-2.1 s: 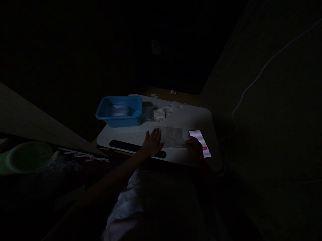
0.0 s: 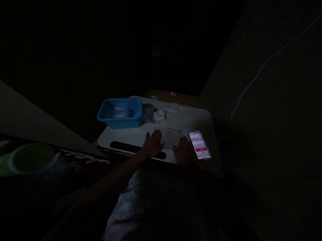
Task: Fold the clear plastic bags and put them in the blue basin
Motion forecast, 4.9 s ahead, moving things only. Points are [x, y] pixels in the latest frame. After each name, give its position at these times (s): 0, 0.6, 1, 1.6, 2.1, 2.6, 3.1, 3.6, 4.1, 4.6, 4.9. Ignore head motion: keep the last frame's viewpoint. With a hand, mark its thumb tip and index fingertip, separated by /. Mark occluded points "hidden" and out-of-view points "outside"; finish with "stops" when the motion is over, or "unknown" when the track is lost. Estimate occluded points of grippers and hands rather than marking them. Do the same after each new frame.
left hand: [163, 144]/[161, 133] [163, 144]/[161, 133] [163, 143]/[161, 133] [163, 143]/[159, 132] [168, 140]/[171, 133] [164, 140]/[161, 130] [165, 140]/[161, 130] [164, 141]/[161, 130] [164, 140]/[160, 130] [162, 137]/[160, 126] [174, 139]/[176, 133]
right hand: [173, 146]/[181, 138] [167, 144]/[172, 134] [169, 140]/[174, 132] [170, 140]/[176, 132] [171, 139]/[175, 132] unknown

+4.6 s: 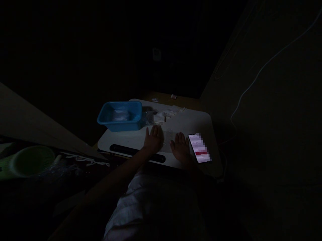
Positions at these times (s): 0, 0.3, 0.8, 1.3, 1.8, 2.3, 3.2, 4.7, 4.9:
left hand: [162, 139]/[160, 128] [174, 141]/[176, 135] [165, 141]/[164, 132] [163, 140]/[161, 131] [162, 140]/[160, 131] [162, 139]/[159, 131] [167, 148]/[175, 144] [162, 139]/[162, 138] [159, 139]/[161, 138]
right hand: [171, 141]/[177, 134] [174, 143]/[176, 134] [172, 141]/[177, 134] [177, 138]/[179, 132] [164, 144]/[167, 135] [172, 142]/[176, 134] [176, 141]/[173, 136] [175, 140]/[175, 140] [174, 142]/[174, 142]

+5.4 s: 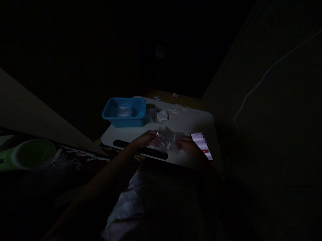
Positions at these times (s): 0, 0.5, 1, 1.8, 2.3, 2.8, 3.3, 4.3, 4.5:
left hand: [161, 138]/[162, 137] [157, 139]/[161, 139] [164, 142]/[168, 136] stops
right hand: [178, 141]/[177, 140] [179, 139]/[177, 140] [179, 140]/[177, 133] [159, 142]/[162, 133] [170, 141]/[175, 133] [177, 138]/[184, 131] [165, 143]/[168, 135] [179, 138]/[183, 131] [169, 139]/[171, 130]

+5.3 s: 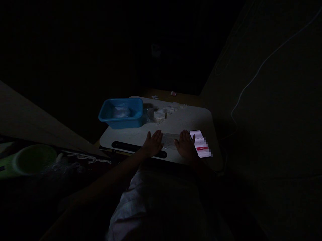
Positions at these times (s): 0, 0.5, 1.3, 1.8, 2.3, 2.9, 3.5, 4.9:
clear plastic bag: [169, 141] [170, 140] [171, 140] [171, 140] [170, 132] [170, 132] [170, 138] [166, 138]
left hand: [163, 143]/[163, 134] [163, 143]/[163, 134] [163, 142]/[164, 132] [169, 136]/[168, 136] [167, 131]/[165, 133] [164, 134]/[165, 133] [163, 136]/[165, 138] [163, 143]/[165, 133]
right hand: [175, 140]/[181, 132] [174, 136]/[174, 129] [174, 136]/[173, 136] [172, 131]/[173, 133] [173, 133]/[174, 133] unknown

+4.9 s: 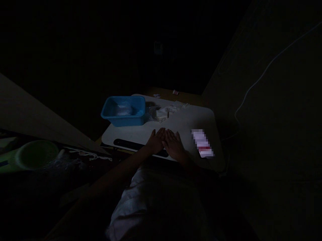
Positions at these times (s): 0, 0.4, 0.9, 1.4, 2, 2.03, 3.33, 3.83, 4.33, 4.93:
right hand: [163, 141]/[165, 132] [163, 142]/[166, 132] [168, 141]/[173, 133] [176, 139]/[182, 131] [170, 142]/[174, 134] [171, 142]/[175, 134] unknown

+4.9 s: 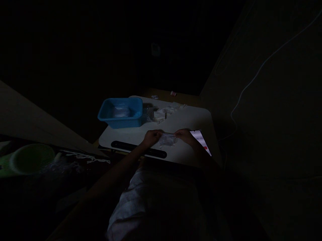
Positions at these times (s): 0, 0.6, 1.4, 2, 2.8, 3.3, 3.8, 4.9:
left hand: [161, 133]/[163, 134] [161, 135]/[163, 131] [166, 140]/[169, 133] [165, 141]/[167, 133] [161, 135]/[164, 130] [163, 138]/[166, 131] stops
right hand: [175, 135]/[173, 136] [176, 133]/[174, 134] [178, 133]/[175, 130] [164, 140]/[166, 131] stops

